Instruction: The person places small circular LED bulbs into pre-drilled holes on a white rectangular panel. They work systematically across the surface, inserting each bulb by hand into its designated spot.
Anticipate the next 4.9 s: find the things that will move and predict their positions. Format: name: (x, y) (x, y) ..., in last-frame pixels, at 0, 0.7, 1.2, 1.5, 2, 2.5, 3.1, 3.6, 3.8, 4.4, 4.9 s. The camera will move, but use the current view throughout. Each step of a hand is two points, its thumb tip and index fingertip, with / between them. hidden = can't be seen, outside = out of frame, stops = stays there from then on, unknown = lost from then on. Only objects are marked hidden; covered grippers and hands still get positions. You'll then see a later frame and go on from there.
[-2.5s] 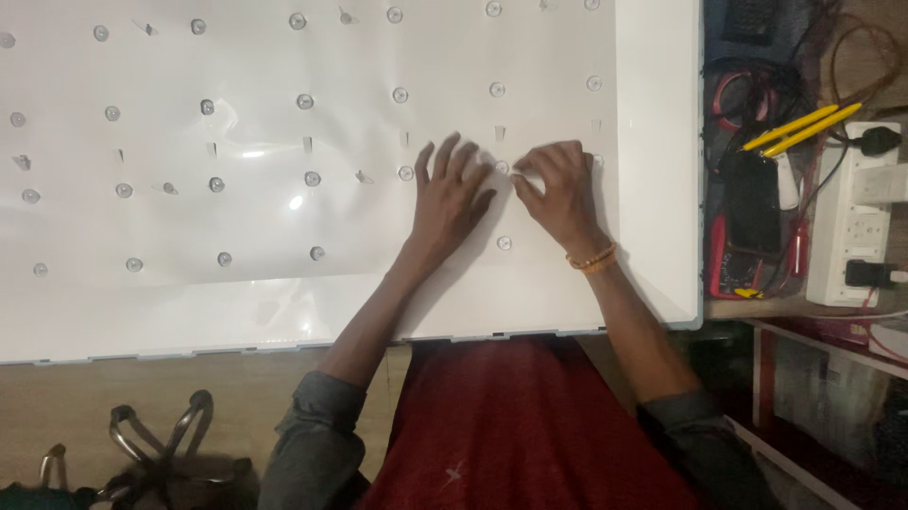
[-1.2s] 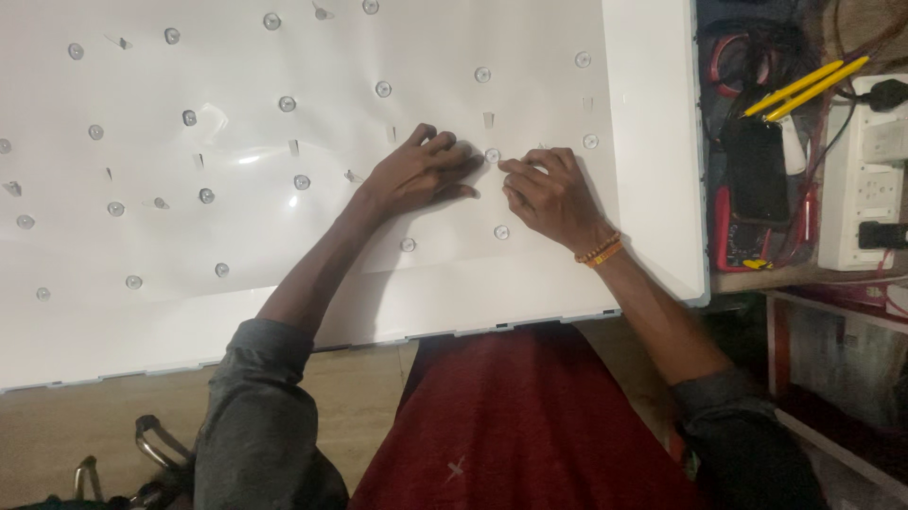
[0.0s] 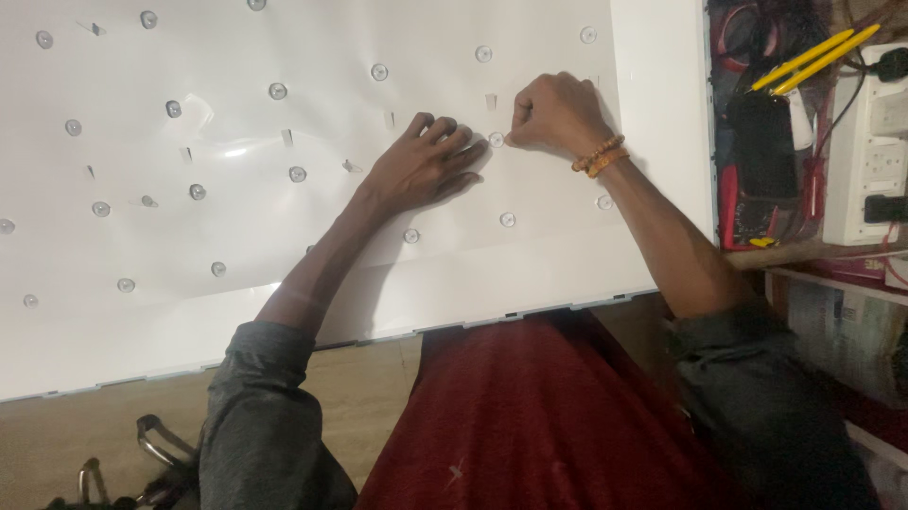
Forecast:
small white plastic pin: (505, 140) (504, 135) (547, 196) (544, 193) (541, 195) (560, 210) (512, 101) (486, 70) (482, 59) outside outside
left hand: (476, 181)/(483, 147) (473, 159)/(484, 139) (535, 213)/(537, 201) (490, 185)/(492, 169) (415, 147)/(409, 143) (443, 147)/(430, 142) (459, 109)/(467, 96) (444, 102)/(458, 87) (447, 98)/(461, 76) (438, 36)/(436, 26) outside
right hand: (517, 142)/(527, 139) (515, 130)/(523, 125) (547, 206)/(553, 195) (539, 199)/(547, 190) (534, 199)/(544, 192) (555, 216)/(566, 206) (514, 115)/(514, 102) (490, 77)/(489, 62) (488, 70)/(486, 55) outside outside

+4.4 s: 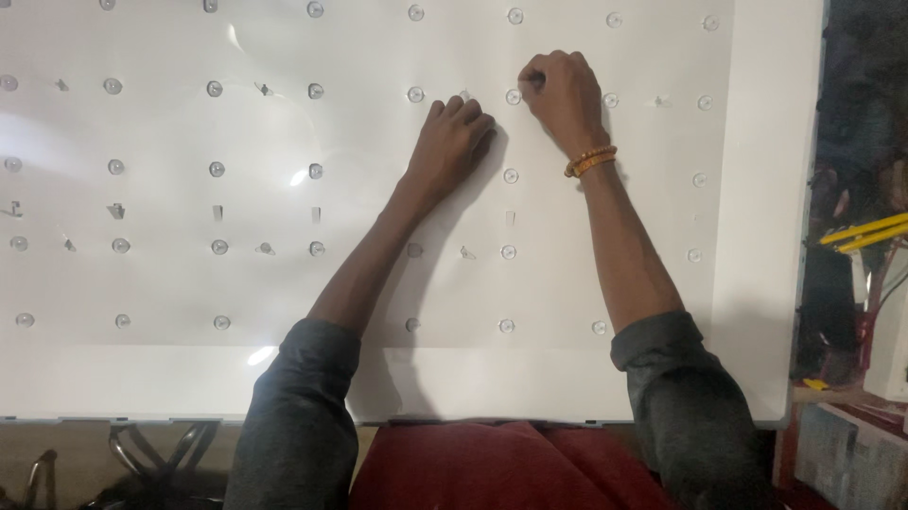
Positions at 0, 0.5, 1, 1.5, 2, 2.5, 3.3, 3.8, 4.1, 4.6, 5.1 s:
small white plastic pin: (524, 84) (543, 3) (534, 1) (532, 2) (533, 8) outside (561, 11) (465, 45) (466, 58) (445, 94) (441, 95)
left hand: (488, 136)/(488, 129) (497, 15)/(491, 11) (501, 5)/outside (500, 5)/outside (505, 2)/outside (527, 1)/(525, 8) (505, 6)/(504, 12) (427, 55)/(436, 51) (436, 71)/(433, 61) (427, 101)/(425, 91) (396, 110)/(420, 106)
right hand: (529, 74)/(527, 69) (542, 9)/outside (538, 7)/outside (537, 10)/outside (537, 9)/(538, 1) outside outside (476, 47)/(470, 48) (462, 76)/(460, 63) (450, 96)/(452, 92) (444, 98)/(444, 94)

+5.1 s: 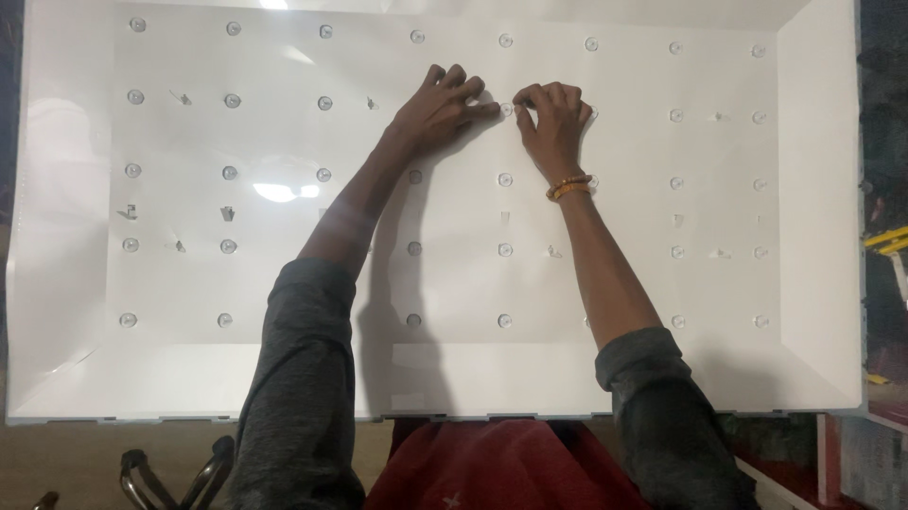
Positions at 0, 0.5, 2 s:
small white plastic pin: (514, 108) (520, 110) (510, 185)
left hand: (476, 120)/(496, 117) (476, 123)/(486, 120) (479, 200)/(494, 189)
right hand: (516, 110)/(517, 106) (522, 117)/(521, 109) (513, 183)/(517, 180)

